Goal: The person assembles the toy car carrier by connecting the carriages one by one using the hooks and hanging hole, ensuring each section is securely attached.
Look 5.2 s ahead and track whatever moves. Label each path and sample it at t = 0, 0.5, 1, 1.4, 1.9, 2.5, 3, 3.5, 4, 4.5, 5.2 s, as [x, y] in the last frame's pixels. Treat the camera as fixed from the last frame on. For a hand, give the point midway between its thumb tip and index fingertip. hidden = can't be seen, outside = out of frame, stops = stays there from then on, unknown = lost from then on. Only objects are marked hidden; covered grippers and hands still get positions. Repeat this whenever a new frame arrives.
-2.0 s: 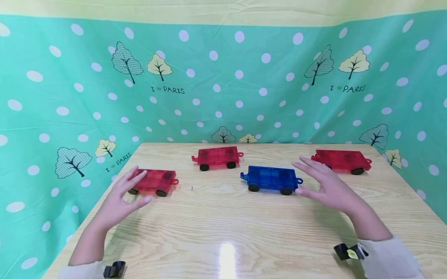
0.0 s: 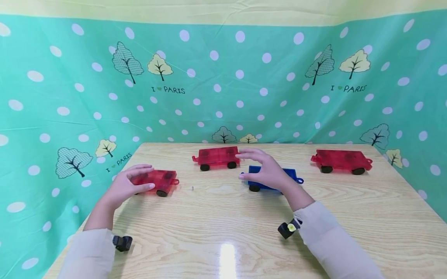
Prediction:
red toy carriage: [218, 157] [218, 157] [218, 157] [218, 157] [218, 157] [217, 157] [216, 159] [214, 164] [209, 171] [207, 175] [207, 177]
left hand: [149, 178] [150, 177] [152, 177] [156, 178] [158, 178] [158, 180] [158, 182] [159, 183] [159, 183] [158, 183] [160, 178]
right hand: [235, 166] [225, 161] [217, 157] [213, 156] [214, 157] [219, 158] [221, 159] [220, 163] [215, 171] [213, 176] [213, 179]

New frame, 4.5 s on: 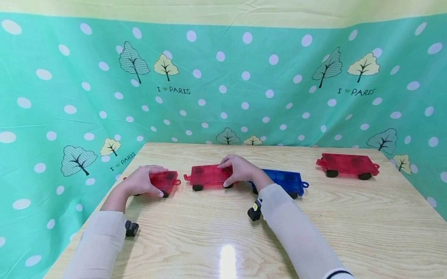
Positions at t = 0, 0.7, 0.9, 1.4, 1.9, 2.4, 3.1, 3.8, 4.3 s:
red toy carriage: [156, 181] [158, 177] [160, 176] stops
left hand: [162, 183] [164, 178] [166, 177] stops
right hand: [217, 177] [216, 181] [217, 180] [217, 180] [216, 181] [216, 181] [216, 182] [224, 181] [231, 176]

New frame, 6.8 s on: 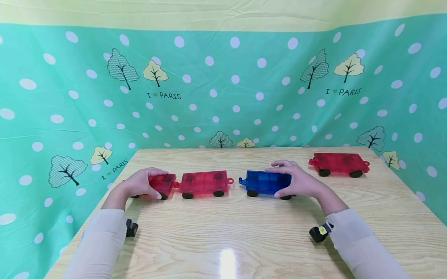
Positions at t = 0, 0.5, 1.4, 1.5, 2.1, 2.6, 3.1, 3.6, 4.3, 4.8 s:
left hand: [161, 186] [160, 186] [166, 180] [168, 179] [179, 175] [195, 179] [207, 180] [216, 183] stops

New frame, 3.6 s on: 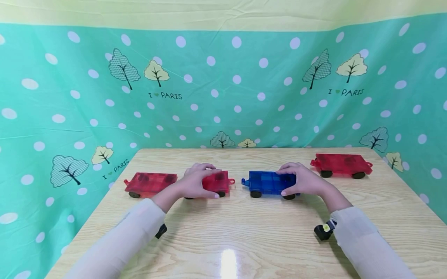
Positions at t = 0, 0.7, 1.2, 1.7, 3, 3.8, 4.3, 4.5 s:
blue toy carriage: [273, 183] [271, 183] [269, 183] [267, 184] [264, 185] stops

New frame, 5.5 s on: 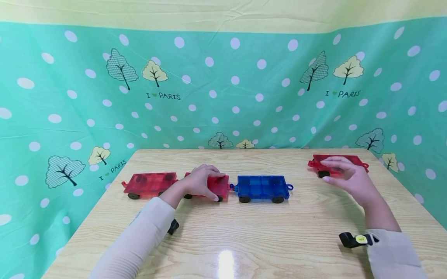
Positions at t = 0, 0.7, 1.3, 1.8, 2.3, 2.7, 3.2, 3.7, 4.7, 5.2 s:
red toy carriage: [338, 166] [338, 166] [338, 166] [337, 165] [337, 166] [336, 167] [335, 170] [335, 173] [334, 186] [332, 189]
right hand: [322, 171] [332, 165] [332, 163] [331, 164] [332, 166] [331, 167] [330, 169] [330, 173] [331, 187] [329, 193]

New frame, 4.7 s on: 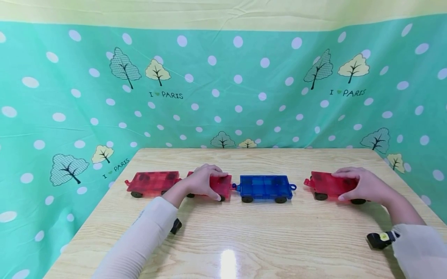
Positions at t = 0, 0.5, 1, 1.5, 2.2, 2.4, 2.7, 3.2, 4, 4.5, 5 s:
red toy carriage: [338, 186] [336, 190] [332, 192] stops
left hand: [222, 188] [222, 188] [222, 187] [224, 187] [233, 185] [238, 185] [245, 183] [258, 188] [269, 189] [276, 187] [278, 189]
right hand: [334, 188] [333, 193] [328, 195] [326, 196] unknown

